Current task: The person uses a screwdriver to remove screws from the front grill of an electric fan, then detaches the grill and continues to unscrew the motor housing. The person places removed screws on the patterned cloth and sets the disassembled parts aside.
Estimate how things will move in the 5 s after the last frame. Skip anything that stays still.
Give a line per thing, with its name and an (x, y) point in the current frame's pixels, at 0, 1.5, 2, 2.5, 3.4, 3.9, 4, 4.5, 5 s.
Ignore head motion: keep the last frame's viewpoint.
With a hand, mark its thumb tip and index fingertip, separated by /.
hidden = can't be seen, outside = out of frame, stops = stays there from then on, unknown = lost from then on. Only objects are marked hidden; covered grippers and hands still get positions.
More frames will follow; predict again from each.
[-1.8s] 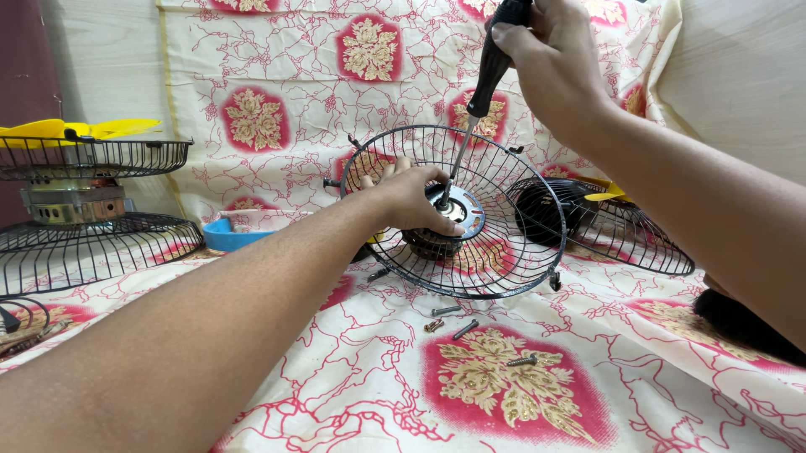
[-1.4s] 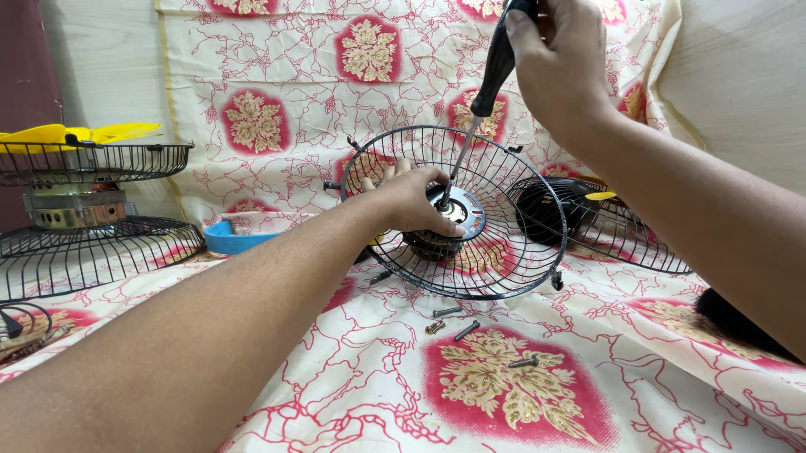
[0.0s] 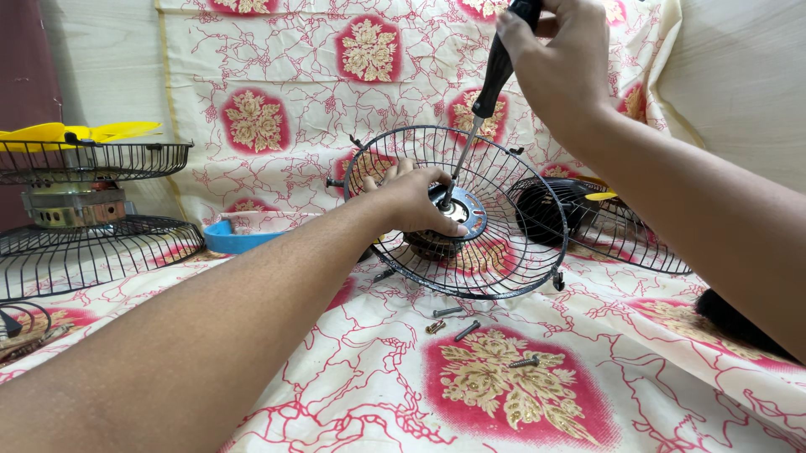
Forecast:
black-handled screwdriver: (490, 91) (492, 90) (490, 89) (492, 91) (493, 89) (488, 94) (481, 93) (466, 86) (476, 88)
right hand: (505, 18)/(508, 15) (496, 24)/(510, 19) (496, 16)/(505, 8) (500, 17)/(503, 19) (507, 21)/(514, 14) (496, 23)/(504, 29) (476, 20)/(487, 21) (451, 20)/(471, 26) (460, 20)/(477, 30)

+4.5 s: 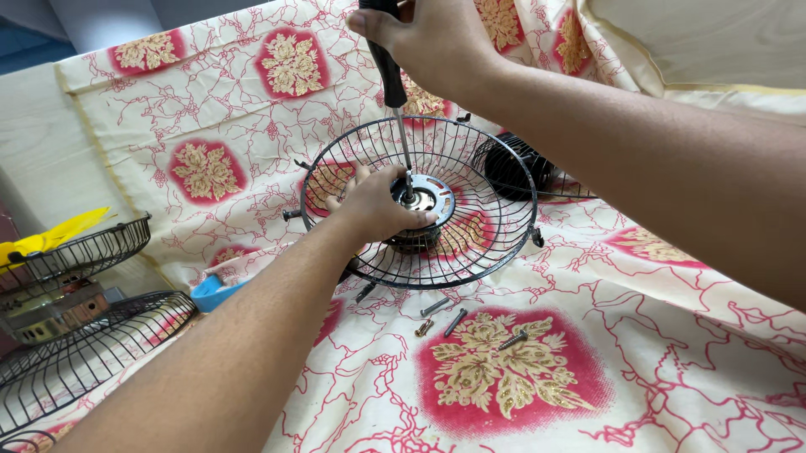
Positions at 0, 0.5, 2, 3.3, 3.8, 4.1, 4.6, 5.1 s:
black-handled screwdriver: (390, 81) (400, 81) (418, 75) stops
right hand: (354, 20)/(378, 20) (362, 17)/(385, 23) outside (405, 2)/(413, 1) outside/(411, 1) outside outside/(416, 0) (409, 0)/(412, 0)

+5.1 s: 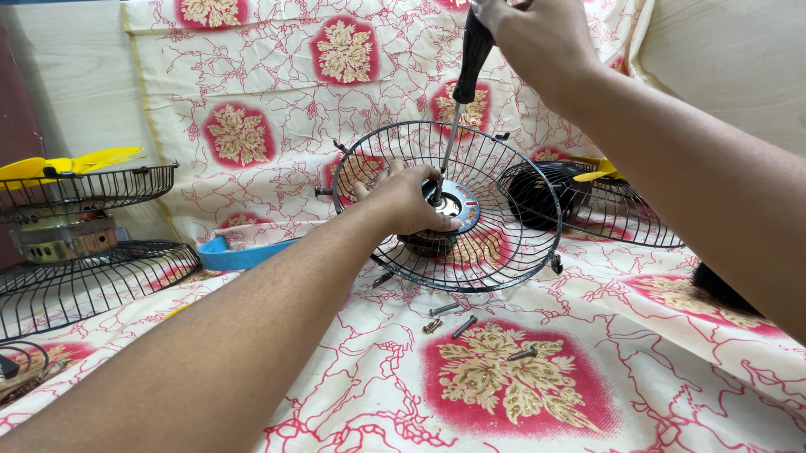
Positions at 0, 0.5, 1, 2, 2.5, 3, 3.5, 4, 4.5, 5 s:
black-handled screwdriver: (467, 81) (473, 81) (476, 82) (477, 87) (491, 90) (504, 95) (557, 217) (538, 226) (523, 220) (526, 223)
right hand: (475, 5)/(476, 5) (483, 25)/(502, 22) (484, 23)/(506, 19) (481, 29)/outside (514, 37)/outside (530, 43)/outside (454, 167)/(464, 159) (445, 181)/(458, 181) (446, 183)/(439, 175) (444, 181)/(434, 172)

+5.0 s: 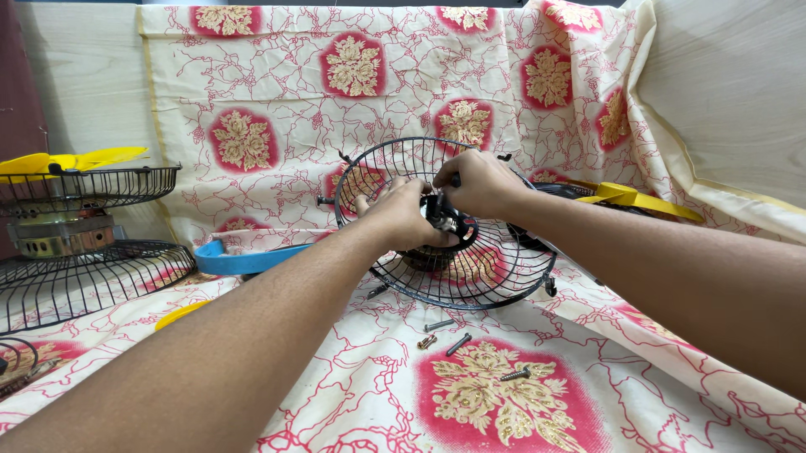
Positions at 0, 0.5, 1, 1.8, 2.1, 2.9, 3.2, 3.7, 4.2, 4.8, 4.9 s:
right hand: (447, 194)/(438, 185) (445, 193)/(443, 184) (446, 194)/(452, 188) (452, 192)/(443, 184) (448, 190)/(457, 186) (441, 189)/(454, 185) (448, 189)/(440, 184) (451, 192)/(436, 183) (448, 191)/(444, 180) (450, 188)/(459, 187) (449, 188)/(454, 185)

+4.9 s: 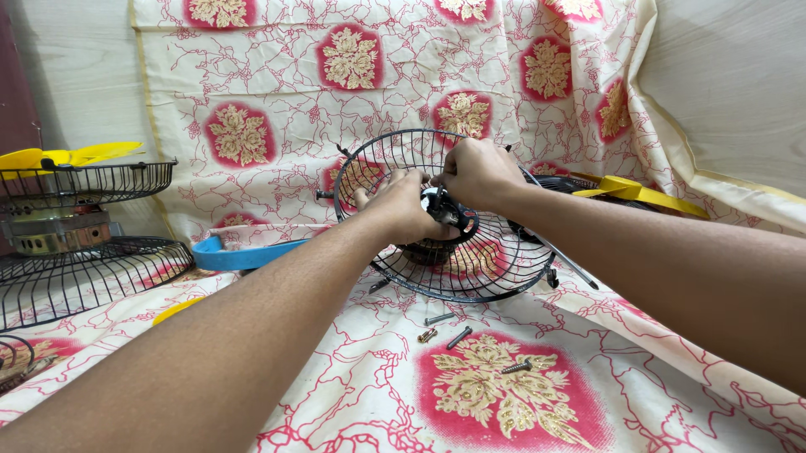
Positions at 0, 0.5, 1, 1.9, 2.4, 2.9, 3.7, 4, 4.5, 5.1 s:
black-handled screwdriver: (526, 229) (526, 229) (527, 226) (530, 226) (526, 220) (517, 214) (528, 215) stops

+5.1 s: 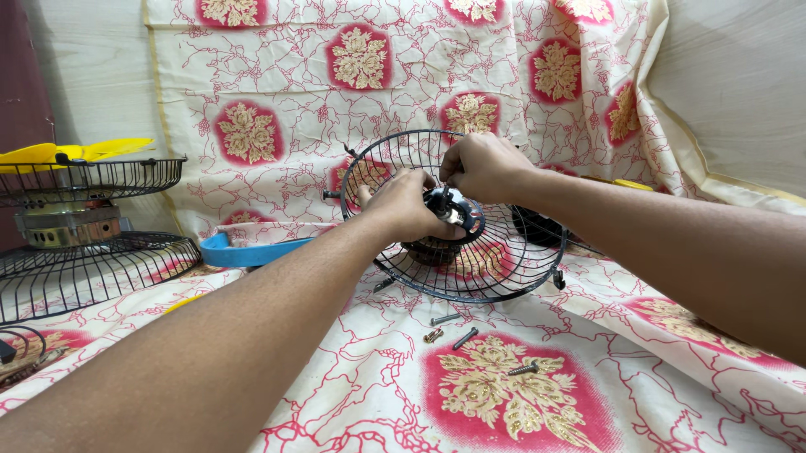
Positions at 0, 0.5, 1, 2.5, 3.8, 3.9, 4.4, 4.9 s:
black-handled screwdriver: (535, 218) (539, 214) (606, 223) (612, 225) (669, 181) (672, 176) (685, 211) (667, 233)
black wire fan grill: (452, 216) (452, 219) (446, 211) (463, 190) (563, 140) (565, 146) (593, 172) (560, 180)
metal fan motor: (435, 243) (436, 244) (440, 237) (441, 231) stops
left hand: (462, 241)/(430, 187) (462, 242)/(430, 188) (458, 231)/(420, 190) (412, 139)/(397, 142) (465, 122)/(459, 126) (467, 150)/(452, 146) (536, 186)/(510, 174) (458, 197)/(457, 189)
right hand: (456, 182)/(448, 178) (451, 185)/(453, 176) (520, 172)/(522, 174) (550, 166)/(546, 174) (665, 130)/(659, 144) (674, 135)/(672, 144) (707, 150)/(706, 161) (520, 201)/(536, 209)

